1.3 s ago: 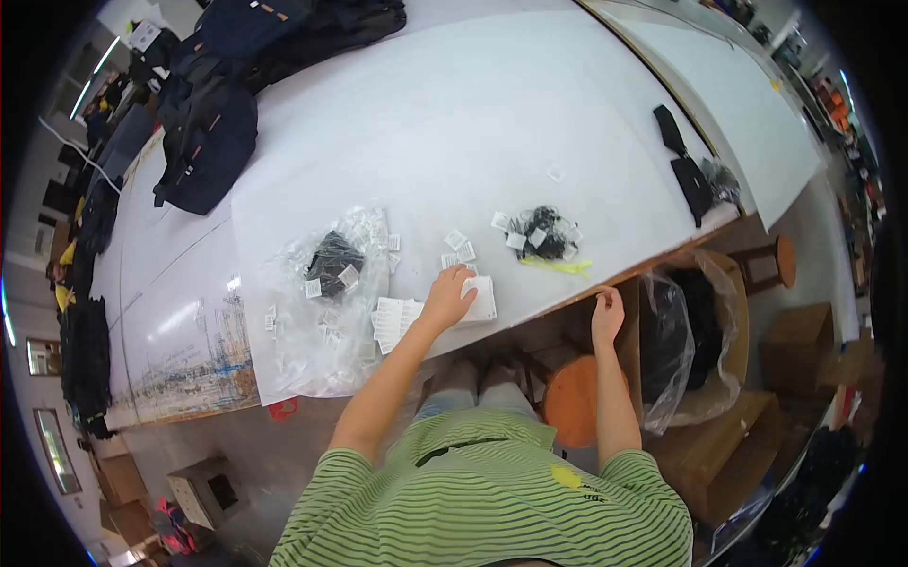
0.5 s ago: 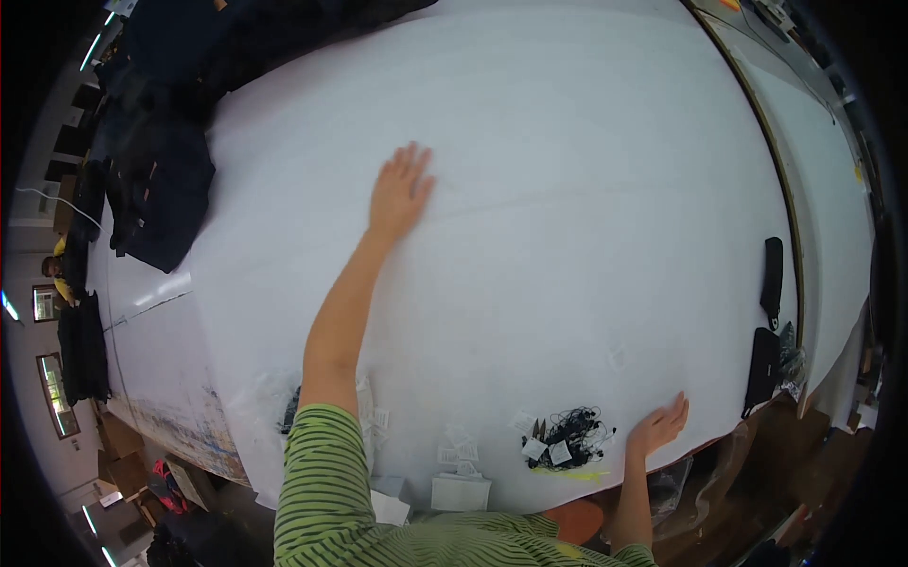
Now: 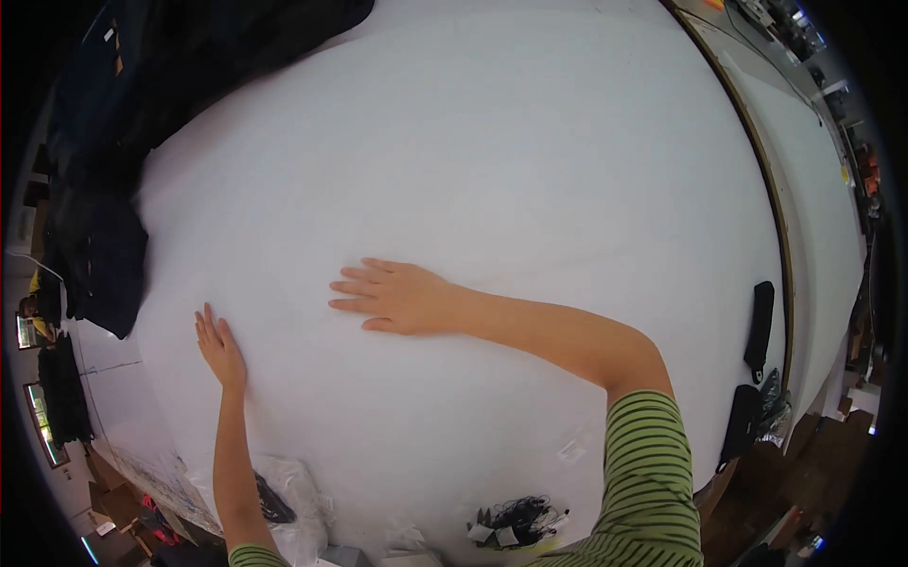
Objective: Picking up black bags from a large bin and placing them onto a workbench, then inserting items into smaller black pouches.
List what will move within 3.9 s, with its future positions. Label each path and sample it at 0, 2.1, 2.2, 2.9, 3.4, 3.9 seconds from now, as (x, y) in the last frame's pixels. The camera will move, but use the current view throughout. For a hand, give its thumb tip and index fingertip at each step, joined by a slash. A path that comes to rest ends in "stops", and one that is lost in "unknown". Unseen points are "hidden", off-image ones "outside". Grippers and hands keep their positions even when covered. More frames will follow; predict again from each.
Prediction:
left hand: (216, 323)/(201, 308) (340, 524)/(341, 505) (341, 532)/(343, 515) outside outside (633, 547)/(660, 538)
right hand: (371, 314)/(342, 286) (658, 522)/(663, 507) (644, 533)/(646, 521) (491, 552)/(494, 544) (573, 540)/(570, 537) (607, 528)/(608, 525)

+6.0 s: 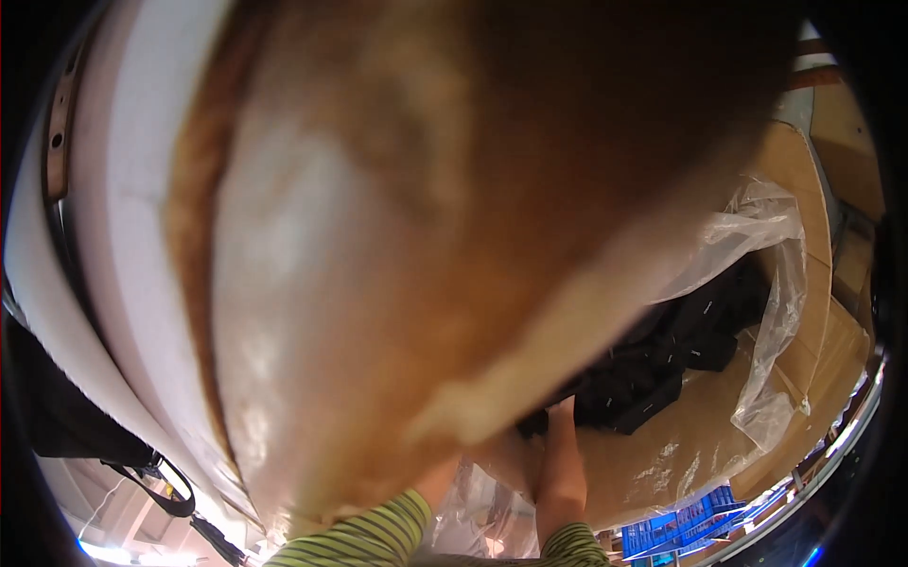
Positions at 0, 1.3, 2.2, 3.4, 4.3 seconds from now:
bunch of black pouches: hidden (637, 449) (132, 427) stops
black zip pouch with white logo: hidden hidden (127, 393) (156, 453) (156, 453)
clear plastic box liner: (681, 340) (681, 340) (681, 340) (571, 368) (572, 348)
left hand: (536, 254)/(506, 213) (630, 545)/(643, 499) (136, 463)/(144, 443) (417, 466)/(406, 443) (562, 231)/(541, 178)
right hand: (566, 363)/(549, 348) (679, 550)/(674, 474) (138, 472)/(115, 418) (483, 530)/(479, 513) (605, 378)/(574, 369)

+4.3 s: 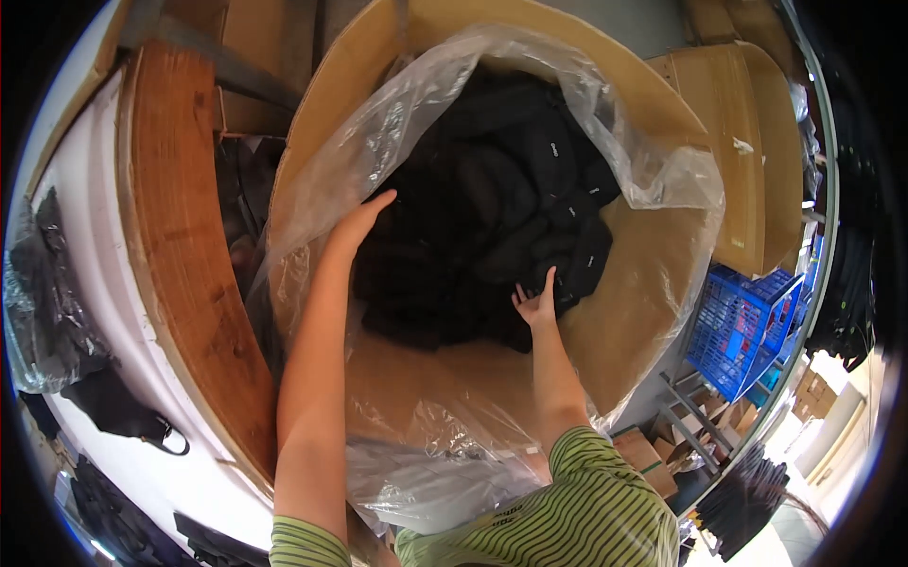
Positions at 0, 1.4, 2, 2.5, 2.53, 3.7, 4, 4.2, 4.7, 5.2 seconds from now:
bunch of black pouches: (525, 198) (537, 189) (559, 259) hidden hidden (228, 552) (242, 566) stops
left hand: (396, 192)/(365, 170) (481, 224)/(456, 211) (495, 350)/(477, 319) outside outside outside/(253, 565) outside outside (417, 453)/(414, 442) (450, 456)/(451, 438)
right hand: (555, 267)/(535, 281) (506, 203)/(492, 205) (542, 301)/(544, 272) unknown

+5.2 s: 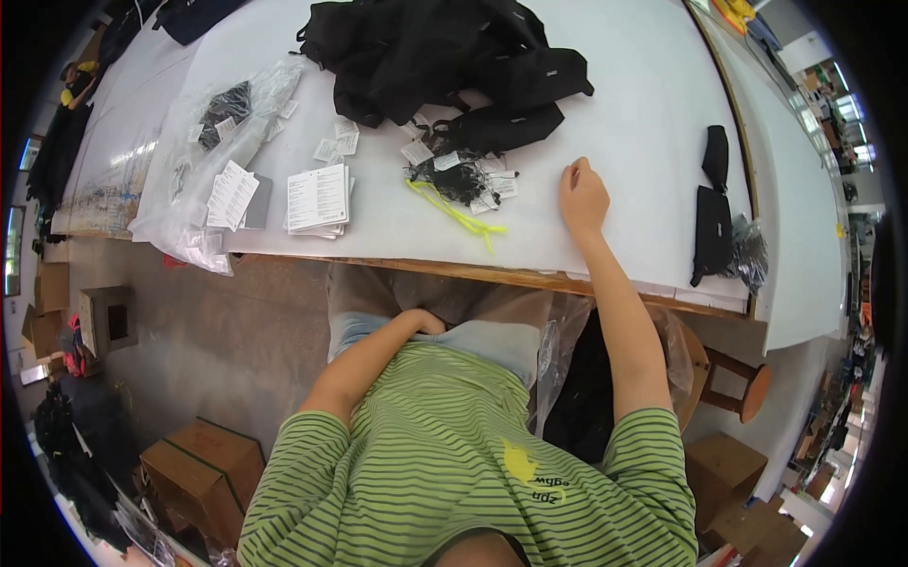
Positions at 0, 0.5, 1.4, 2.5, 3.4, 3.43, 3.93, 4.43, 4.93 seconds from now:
tangle of black tag strings: (457, 177) (457, 177) (457, 177) (457, 177) (476, 137) (477, 137) (544, 210) stops
single black tag string: hidden hidden hidden hidden hidden hidden hidden (494, 204) (577, 158)
left hand: (446, 349)/(442, 346) (430, 337)/(429, 337) (460, 287)/(462, 278) (512, 532)/(562, 533) (404, 293)/(413, 292) (404, 293)/(413, 292) (407, 297)/(414, 297) (325, 204)/(294, 185) (322, 205)/(286, 181)
right hand: (570, 170)/(574, 176) (570, 192)/(574, 195) (576, 178)/(582, 183) (584, 176)/(587, 180) (490, 131)/(501, 124) (496, 131)/(507, 123) (585, 213)/(598, 196) (493, 205)/(497, 199) (590, 137)/(600, 138)

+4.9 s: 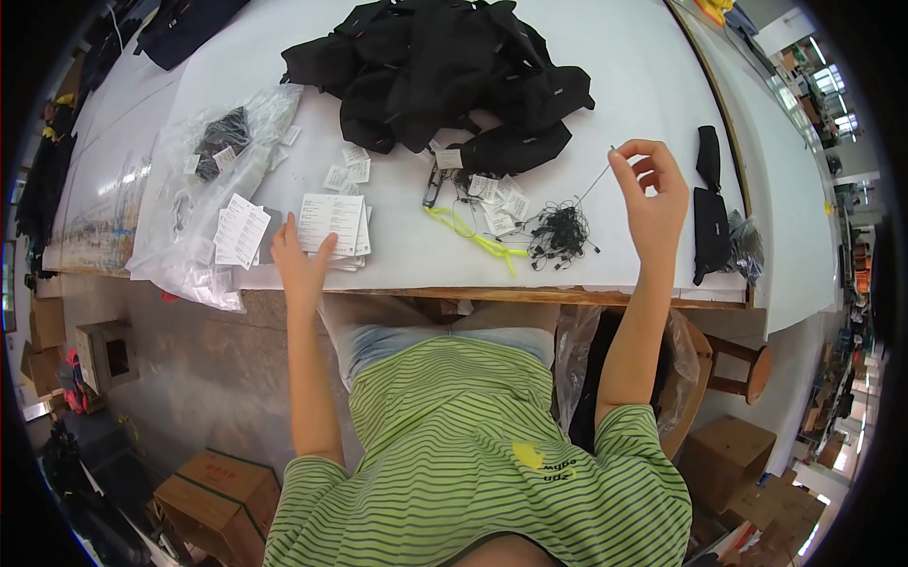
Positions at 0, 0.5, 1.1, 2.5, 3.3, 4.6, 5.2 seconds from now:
black zip pouch with white logo: (516, 149) (516, 149) (516, 149) (516, 149) (516, 149) (435, 221) (435, 223)
single black tag string: (594, 181) (594, 169) (480, 265) (488, 297) (516, 276) (490, 295) (469, 301)
printed paper hang tag: (331, 224) (333, 221) (440, 260) (468, 332) (504, 289) (495, 321) (489, 307)
left hand: (332, 236)/(292, 213) (324, 231)/(302, 221) (470, 272)/(445, 237) (477, 298)/(481, 299) (478, 179)/(472, 174) (450, 285)/(458, 264) (462, 293)/(463, 285)
right hand: (606, 161)/(615, 161) (639, 162)/(648, 161) (489, 264)/(498, 256) (492, 304)/(502, 294) (518, 277)/(518, 280) (497, 300)/(498, 301) (475, 299)/(477, 289)

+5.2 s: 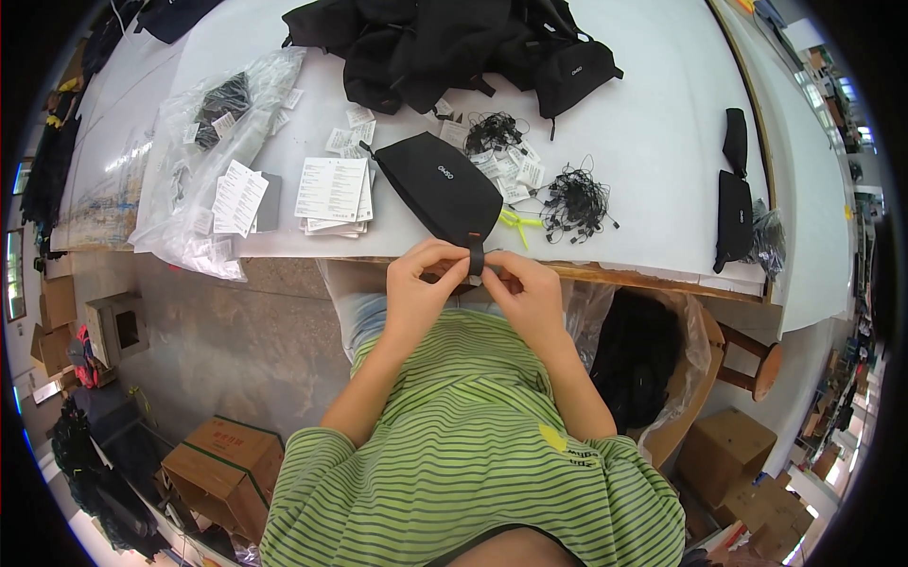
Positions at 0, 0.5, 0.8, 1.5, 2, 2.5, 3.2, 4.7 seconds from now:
black zip pouch with white logo: (443, 187) (436, 192) (437, 192) (436, 194) (436, 194) (436, 193) (438, 195) (478, 213)
printed paper hang tag: (498, 280) (493, 269) (473, 281) (504, 295) (505, 291) (504, 292) (473, 303) (526, 299)
left hand: (469, 264)/(470, 255) (442, 250)/(444, 248) (466, 265)/(465, 261) (481, 281)/(476, 281) (481, 282)/(475, 282) (480, 281)/(475, 283) (478, 284)/(478, 280) (455, 231)/(471, 212)
right hand: (483, 271)/(485, 260) (505, 259)/(504, 268) (509, 264)/(506, 262) (501, 269)/(502, 265) (504, 264)/(497, 250) (496, 268)/(496, 250) (494, 271)/(500, 265) (515, 221)/(506, 205)

